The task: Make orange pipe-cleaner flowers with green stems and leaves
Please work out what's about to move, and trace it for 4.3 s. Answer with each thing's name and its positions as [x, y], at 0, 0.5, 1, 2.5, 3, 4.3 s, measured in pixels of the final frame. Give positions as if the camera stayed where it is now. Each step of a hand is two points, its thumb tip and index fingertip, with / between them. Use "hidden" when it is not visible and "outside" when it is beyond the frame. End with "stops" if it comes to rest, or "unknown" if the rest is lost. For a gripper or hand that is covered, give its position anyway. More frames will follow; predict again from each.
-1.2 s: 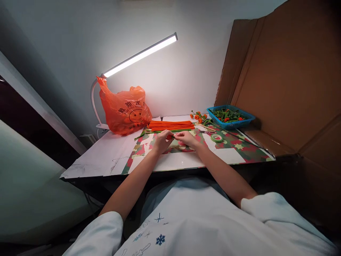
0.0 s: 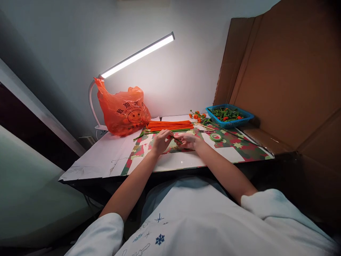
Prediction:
left hand: [172, 137]/[173, 137] [173, 138]/[171, 135] [173, 138]/[170, 138] [174, 136]/[172, 139] [172, 132]/[169, 136] [170, 131]/[168, 134]

